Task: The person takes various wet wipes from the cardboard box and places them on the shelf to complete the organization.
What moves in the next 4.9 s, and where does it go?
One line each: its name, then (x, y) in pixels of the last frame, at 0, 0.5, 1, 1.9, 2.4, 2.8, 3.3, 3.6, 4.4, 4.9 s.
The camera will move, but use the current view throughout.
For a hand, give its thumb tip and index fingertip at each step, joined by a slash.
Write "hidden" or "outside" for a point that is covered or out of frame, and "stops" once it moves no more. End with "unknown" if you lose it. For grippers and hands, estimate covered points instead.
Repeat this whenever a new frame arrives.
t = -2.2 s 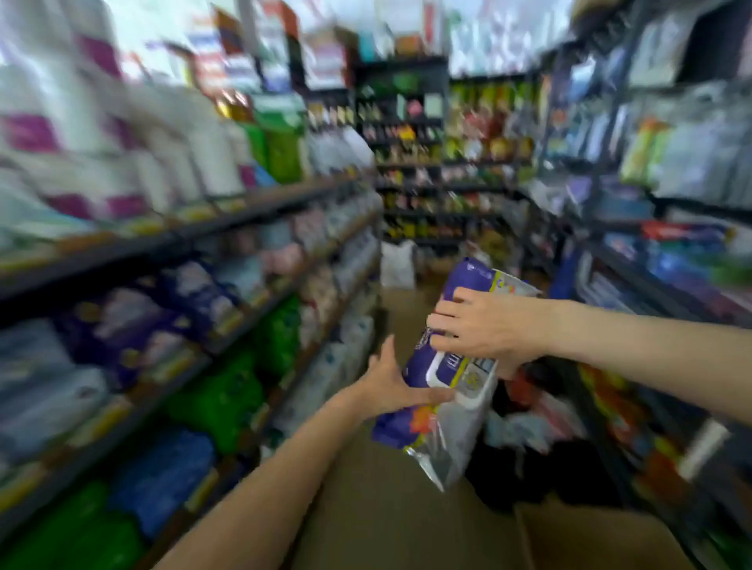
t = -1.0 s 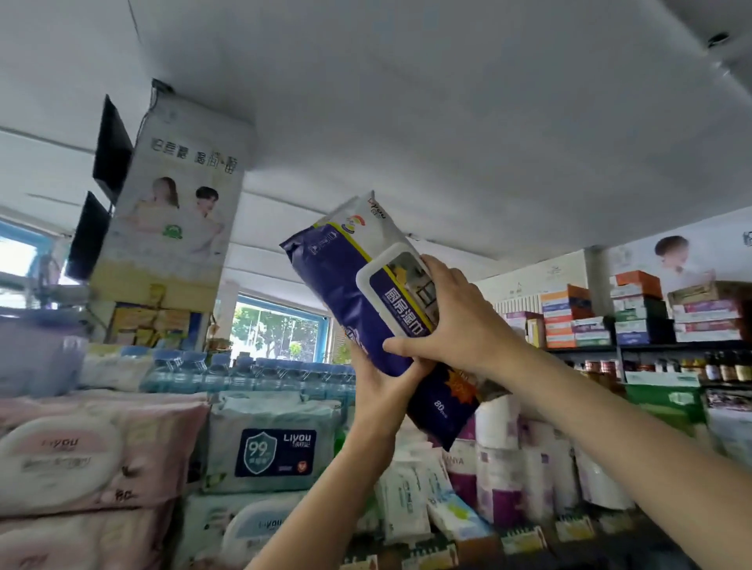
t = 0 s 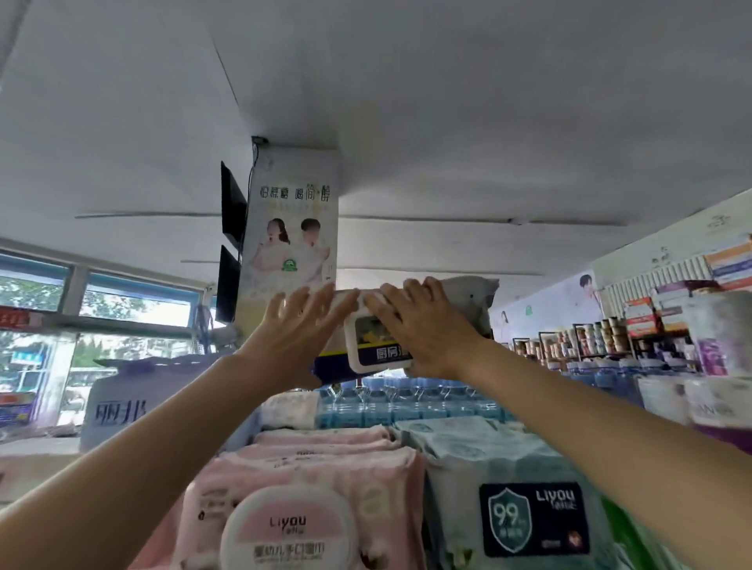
purple and white kitchen wipes pack: (382, 331) (372, 398) (381, 398) stops
small white baby wipes pack: hidden hidden hidden outside outside outside (709, 560) (714, 559) (719, 562) (709, 561)
left hand: (314, 418)/(334, 298) (313, 426)/(346, 351) (435, 391)/(440, 362) (705, 548)/(657, 489) outside/(663, 483) outside/(660, 483) outside/(675, 469) (725, 566)/(646, 464) (699, 549)/(656, 483) (698, 556)/(634, 483)
right hand: (415, 388)/(381, 300) (387, 424)/(349, 357) (452, 394)/(437, 356) outside/(722, 537) outside/(697, 497) outside/(657, 475) outside/(646, 463) outside/(649, 464) outside/(654, 485) outside/(661, 477)

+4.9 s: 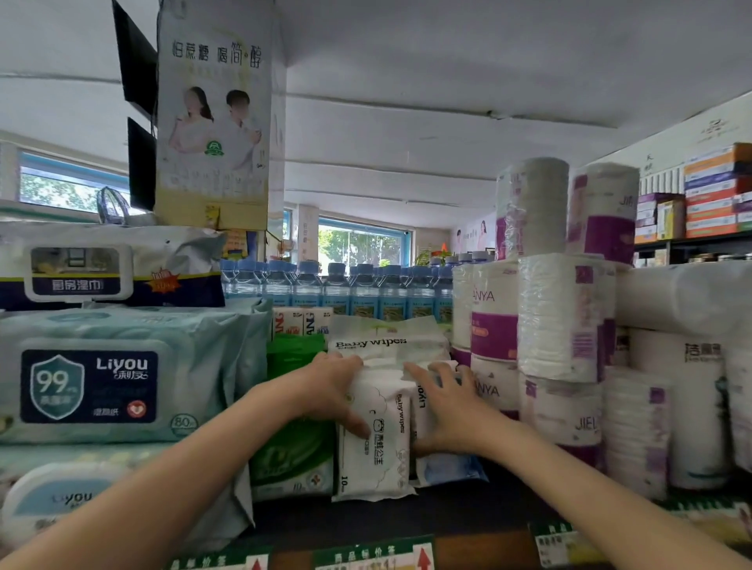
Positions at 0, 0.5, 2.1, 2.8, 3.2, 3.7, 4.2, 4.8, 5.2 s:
small blue and white wipes pack: (447, 433) (451, 434) (419, 427) stops
green wipes pack: (294, 441) (294, 441) (294, 440) (291, 403) (290, 385) (281, 371) (287, 372) (289, 389) (288, 387)
left hand: (375, 430)/(371, 364) (374, 440)/(370, 354) (319, 399)/(320, 366) unknown
right hand: (404, 452)/(402, 360) (405, 450)/(411, 351) (351, 426)/(358, 332) unknown

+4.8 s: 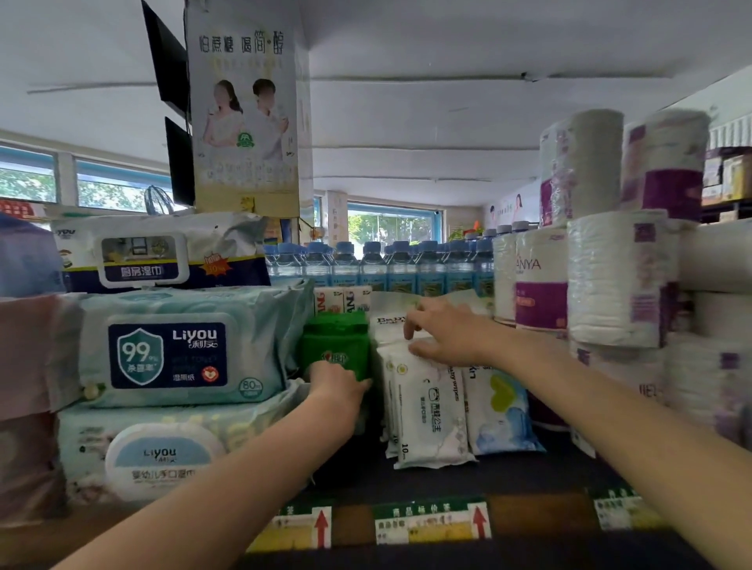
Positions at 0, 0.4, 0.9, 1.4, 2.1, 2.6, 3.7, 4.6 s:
small white baby wipes pack: (430, 405) (430, 405) (413, 400) (416, 404) (423, 399) (418, 399) (422, 411) (415, 402)
small blue and white wipes pack: (498, 405) (498, 405) (498, 405) (495, 401) (486, 395) (488, 399) stops
left hand: (352, 394)/(375, 367) (364, 375)/(370, 366) (403, 400)/(387, 330) (429, 430)/(430, 327) (412, 432)/(438, 329) (427, 377)/(416, 334) (445, 355)/(437, 341) (449, 422)/(451, 339)
right hand: (404, 345)/(402, 335) (404, 377)/(399, 338) (411, 428)/(396, 328) (497, 418)/(459, 325) (478, 429)/(453, 322) (442, 347)/(436, 340) (486, 402)/(457, 340) (461, 392)/(449, 336)

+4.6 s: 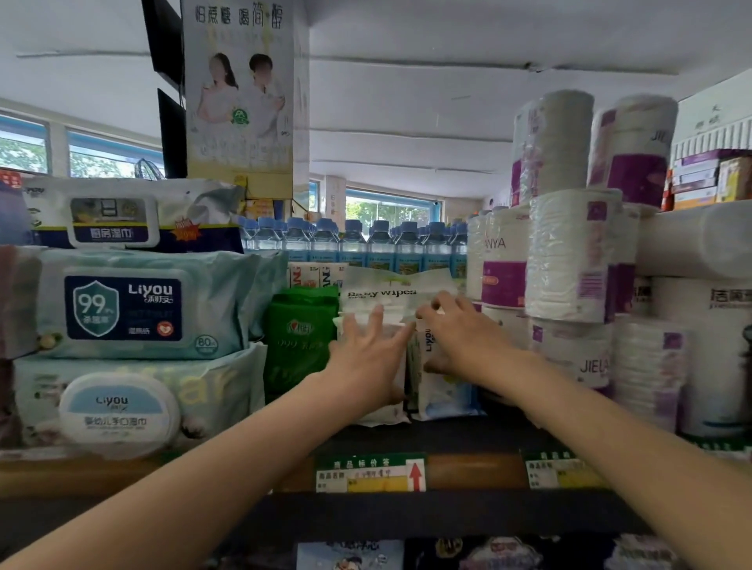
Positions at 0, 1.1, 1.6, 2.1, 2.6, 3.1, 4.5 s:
small white baby wipes pack: (374, 370) (343, 361) stops
teal Liyou 99 wipes pack: (135, 306) (135, 306) (129, 306) (119, 307) (134, 306) (113, 303) (78, 302)
left hand: (404, 390)/(413, 313) (241, 354)/(269, 296) outside/(18, 292) (12, 366)/(54, 343) (36, 347)/(79, 334) (8, 376)/(24, 358) (5, 360)/(19, 272)
right hand: (419, 363)/(413, 310) (266, 318)/(288, 265) (128, 370)/(204, 305) (97, 349)/(104, 236) (170, 346)/(154, 241) (135, 348)/(85, 236) (112, 346)/(66, 244)

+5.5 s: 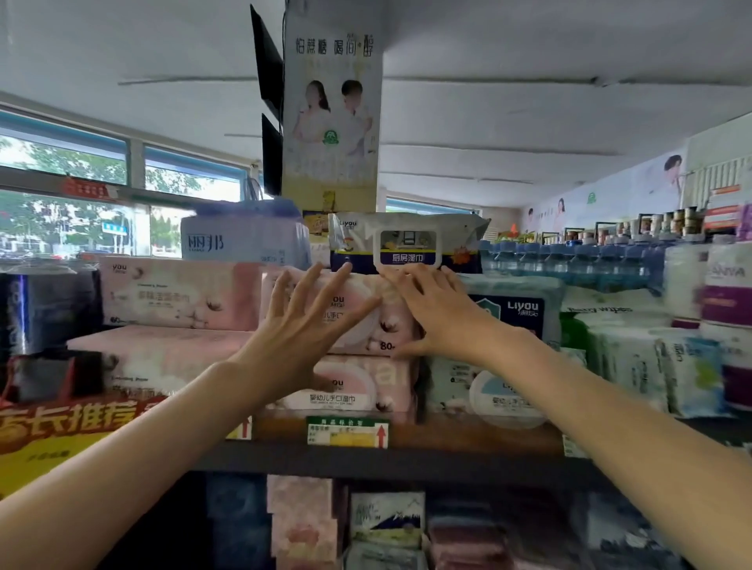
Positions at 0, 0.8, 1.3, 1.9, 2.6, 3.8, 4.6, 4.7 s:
purple and white kitchen wipes pack: (407, 243) (407, 243) (407, 243) (407, 243) (409, 245) (376, 245) stops
left hand: (322, 407)/(369, 295) (328, 355)/(380, 281) (403, 372)/(438, 326) (407, 367)/(454, 323) (385, 242)/(411, 188) (347, 251)/(344, 215) (569, 395)/(573, 367) (614, 449)/(618, 420)
right hand: (384, 353)/(376, 261) (397, 350)/(390, 260) (509, 325)/(544, 262) (520, 353)/(535, 330) (441, 251)/(447, 191) (416, 251)/(424, 215) (694, 391)/(646, 372) (705, 449)/(657, 417)

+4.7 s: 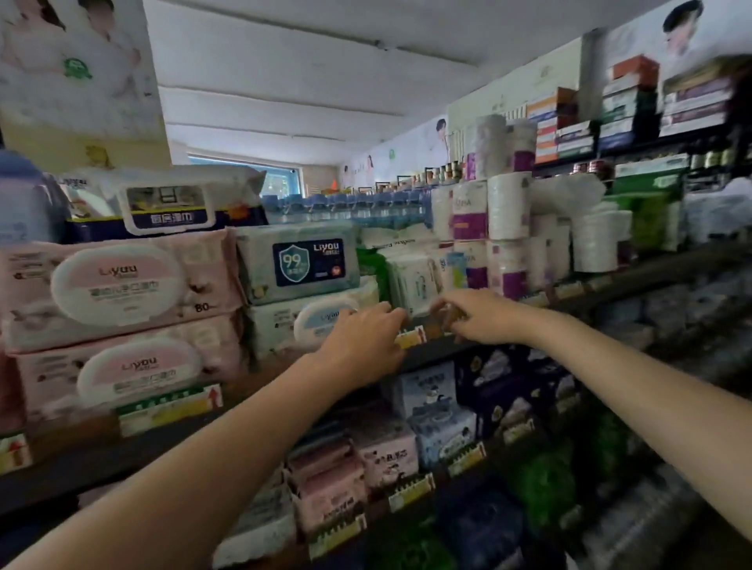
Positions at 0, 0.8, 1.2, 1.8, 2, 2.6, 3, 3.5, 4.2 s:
left hand: (400, 339)/(402, 318) outside unknown

